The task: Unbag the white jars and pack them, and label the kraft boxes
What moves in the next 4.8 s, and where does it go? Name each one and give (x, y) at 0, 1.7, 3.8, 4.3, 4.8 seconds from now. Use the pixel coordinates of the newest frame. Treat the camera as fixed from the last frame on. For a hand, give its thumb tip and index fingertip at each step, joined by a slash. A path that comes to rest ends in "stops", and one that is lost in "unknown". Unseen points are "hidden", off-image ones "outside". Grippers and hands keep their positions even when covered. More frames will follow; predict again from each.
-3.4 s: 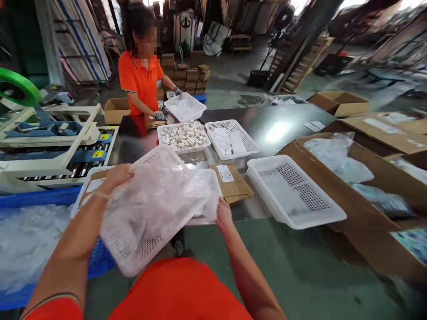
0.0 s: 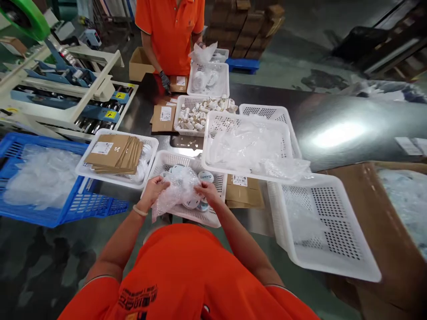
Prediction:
clear bubble bag: (163, 201) (173, 211) (174, 177) (177, 182) (175, 191)
stack of white round jars: hidden (184, 181) hidden (175, 166) (175, 166)
left hand: (172, 182)/(164, 184) (174, 191)/(176, 182) (177, 159)/(176, 162) (171, 179)/(161, 180) (176, 191)/(171, 185)
right hand: (192, 186)/(198, 188) (183, 187)/(185, 180) (199, 200)/(201, 192) (194, 209)/(193, 190) (195, 205)/(193, 193)

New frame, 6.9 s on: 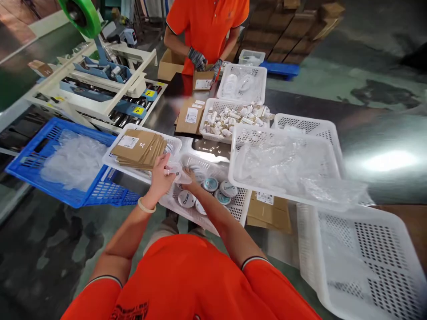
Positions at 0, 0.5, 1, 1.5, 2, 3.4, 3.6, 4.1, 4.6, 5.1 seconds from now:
clear bubble bag: (176, 170) (184, 175) hidden hidden hidden hidden hidden hidden hidden hidden
stack of white round jars: (177, 172) (185, 178) hidden hidden hidden (186, 180) (186, 180) (186, 180) hidden hidden
stack of white round jars: (202, 205) (206, 209) (213, 208) (264, 234) (218, 213) (213, 196) (210, 197) (207, 202) (183, 176) (192, 191)
clear bubble bag: hidden hidden (254, 161) (221, 166) (191, 187) (209, 196) (208, 198) (207, 204) (184, 177) (193, 193)
stack of white round jars: (187, 198) (187, 198) (187, 198) (187, 198) (187, 198) (187, 198) (187, 198) (187, 198) (186, 198) (205, 199)
left hand: (171, 175)/(172, 155) (182, 171)/(184, 165) (246, 156)/(242, 153) (224, 171)/(213, 166) (186, 185)/(182, 182) (199, 198)/(205, 191) (198, 199)/(205, 186) (203, 203)/(212, 189) (176, 182)/(184, 166) (182, 194)/(197, 184)
right hand: (179, 180)/(176, 176) (200, 209)/(206, 205) (199, 212)/(204, 203) (255, 240)/(237, 209) (218, 212)/(210, 199) (210, 204)/(216, 189) (206, 205)/(212, 190) (214, 204)/(211, 189) (186, 201)/(189, 197) (206, 210)/(209, 199)

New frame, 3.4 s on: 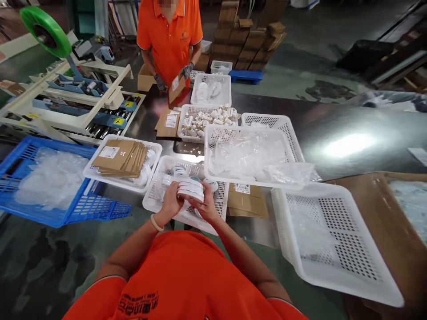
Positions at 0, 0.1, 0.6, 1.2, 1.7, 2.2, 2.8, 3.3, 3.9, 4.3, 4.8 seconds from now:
stack of white round jars: (191, 190) (189, 192) (188, 198) (163, 176) (174, 190) (169, 184) hidden hidden hidden hidden hidden
clear bubble bag: (189, 192) (189, 194) (188, 200) (164, 177) (174, 191) (164, 188) hidden hidden hidden hidden hidden
stack of white round jars: (172, 199) (172, 199) (172, 199) (172, 198) (190, 197) (198, 201) (221, 217) (242, 218) (206, 207) (196, 210) (191, 210)
clear bubble bag: hidden hidden hidden hidden (293, 174) (293, 174) (300, 174) (230, 176) (161, 186) (174, 188) (175, 194)
left hand: (181, 196)/(186, 188) (180, 196)/(185, 184) (185, 200)/(192, 185) (156, 183)/(163, 167) (163, 193)/(177, 182) (155, 190)/(158, 192) (287, 176)/(299, 177) (228, 167)/(216, 162) (172, 192)/(169, 187) (173, 197)/(170, 191) (168, 188)/(174, 188)
right hand: (188, 199)/(195, 184) (187, 201)/(192, 186) (194, 199)/(191, 186) (171, 201)/(174, 197) (191, 207)/(193, 197) (196, 205)/(201, 198) (216, 221)/(224, 212) (243, 226)/(245, 213) (205, 212)/(208, 200) (192, 218)/(195, 205) (188, 214)/(185, 209)

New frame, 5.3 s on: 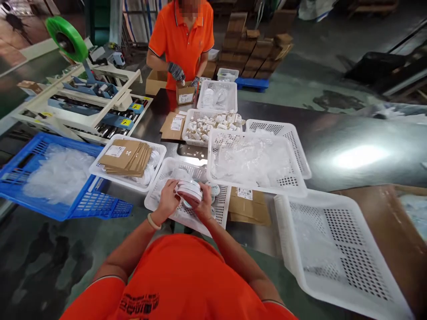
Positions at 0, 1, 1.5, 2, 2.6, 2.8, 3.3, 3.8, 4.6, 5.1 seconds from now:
stack of white round jars: (189, 192) (183, 184) hidden hidden hidden hidden hidden hidden hidden hidden
stack of white round jars: (195, 185) (195, 185) (195, 186) (202, 187) (209, 203) (204, 205) (198, 209) (203, 208) (190, 202) (188, 194)
clear bubble bag: hidden hidden hidden (235, 158) (221, 165) (194, 166) (163, 187) (176, 194) (177, 190) (183, 196)
left hand: (176, 195)/(183, 182) (171, 189)/(184, 174) unknown

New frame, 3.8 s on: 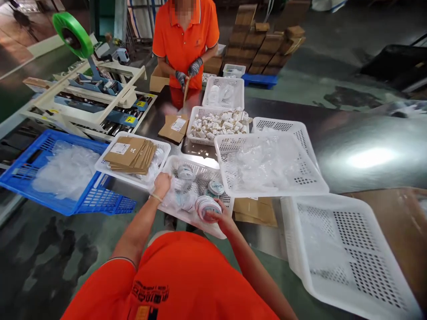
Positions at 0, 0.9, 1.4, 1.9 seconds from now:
stack of white round jars: (208, 209) (194, 203) (191, 195) (189, 187)
clear bubble bag: (180, 194) (181, 190) (188, 195) (188, 205)
left hand: (172, 179)/(172, 183) (177, 189)/(186, 185) (179, 186)/(185, 181) (181, 195)/(185, 185)
right hand: (206, 211)/(212, 204) (195, 207)/(198, 195) unknown

